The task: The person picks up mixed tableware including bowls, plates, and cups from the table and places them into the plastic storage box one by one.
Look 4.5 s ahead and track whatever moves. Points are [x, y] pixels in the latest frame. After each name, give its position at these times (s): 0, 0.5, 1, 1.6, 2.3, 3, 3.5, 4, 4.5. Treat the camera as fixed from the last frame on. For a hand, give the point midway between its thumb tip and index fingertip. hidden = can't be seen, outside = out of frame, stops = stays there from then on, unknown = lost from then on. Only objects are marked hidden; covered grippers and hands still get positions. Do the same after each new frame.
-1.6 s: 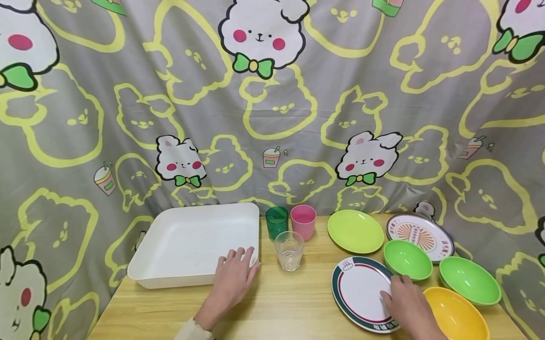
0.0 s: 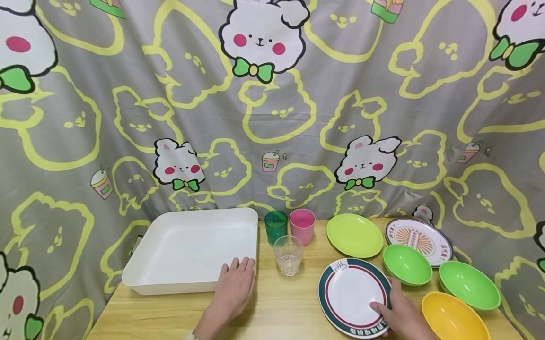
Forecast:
white plate with dark teal rim: [356, 297] [357, 287] [355, 273] [357, 247] [352, 230] [341, 226] [330, 227] [321, 229] [317, 230]
left hand: [252, 276] [252, 275] [253, 270] [254, 265] [255, 265] [254, 265] [255, 263] [255, 254] [266, 235]
right hand: [380, 294] [382, 277] [383, 261] [385, 236] [384, 223] [370, 225] [360, 225] [350, 225] [346, 227]

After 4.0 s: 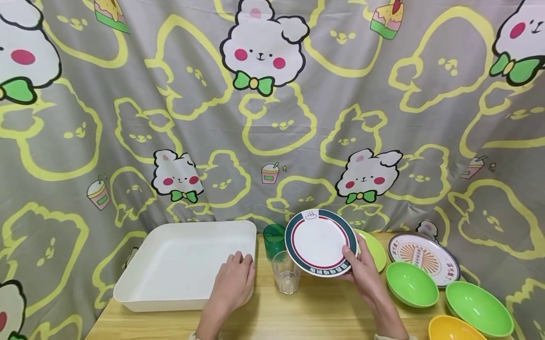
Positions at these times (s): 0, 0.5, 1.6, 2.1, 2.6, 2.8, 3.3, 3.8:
white plate with dark teal rim: [321, 243] [317, 244] [301, 254] [300, 257] [299, 258] [297, 258] [283, 252] [263, 249]
left hand: [252, 268] [264, 248] [274, 244] [273, 248] [272, 249] [270, 247] [256, 245] [236, 243]
right hand: [352, 240] [347, 242] [329, 244] [327, 245] [326, 245] [326, 245] [332, 243] [337, 243]

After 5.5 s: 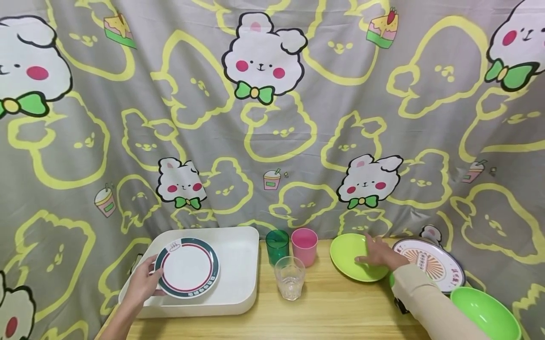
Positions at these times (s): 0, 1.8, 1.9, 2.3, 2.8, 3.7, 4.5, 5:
lime green plate: [359, 258] [358, 261] [358, 261] [360, 257] [362, 255] [368, 248] [376, 237] [377, 236]
right hand: [363, 248] [365, 259] [366, 258] [369, 253] [372, 244] [377, 225] [395, 219] [402, 222]

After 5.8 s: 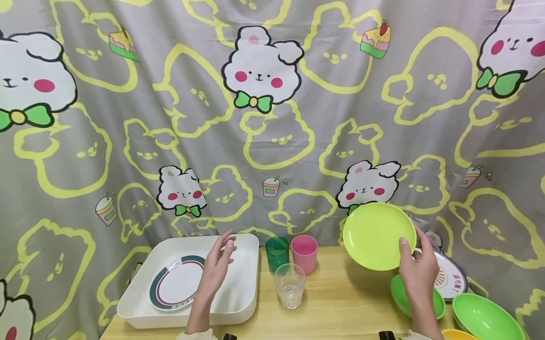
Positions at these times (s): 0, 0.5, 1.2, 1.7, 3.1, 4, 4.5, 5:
lime green plate: [379, 236] [367, 234] [348, 233] [331, 237] [301, 257] [292, 257] [276, 253] [246, 255]
left hand: [231, 237] [242, 238] [261, 240] [270, 243] [276, 253] [266, 251] [251, 246] [220, 248]
right hand: [412, 233] [401, 234] [380, 234] [362, 235] [329, 244] [321, 247] [326, 249] [347, 247]

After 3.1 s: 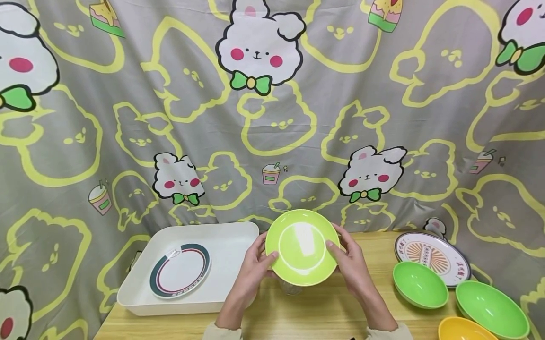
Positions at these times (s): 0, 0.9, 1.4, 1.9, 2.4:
lime green plate: [302, 247] [293, 248] [276, 244] [246, 245] [216, 249]
left hand: [276, 244] [266, 242] [250, 237] [219, 239] [188, 243]
right hand: [331, 234] [323, 237] [328, 240] [349, 237] [376, 238]

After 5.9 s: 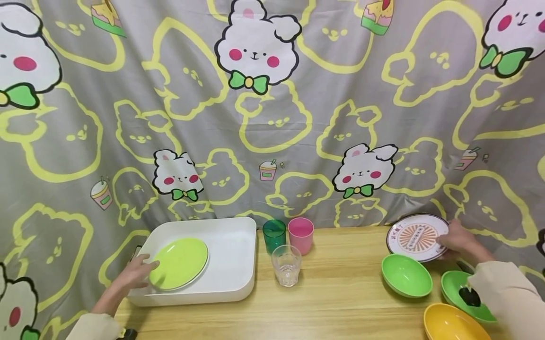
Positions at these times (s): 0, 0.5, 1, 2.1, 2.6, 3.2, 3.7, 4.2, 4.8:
white plate with orange sunburst print: hidden [429, 230] [434, 228] [413, 223] [402, 224] [391, 227] [385, 230] [373, 233] [358, 236]
left hand: [149, 262] [143, 243] [139, 234] [154, 225] [164, 226] [172, 225] [183, 225] [190, 228] [199, 229]

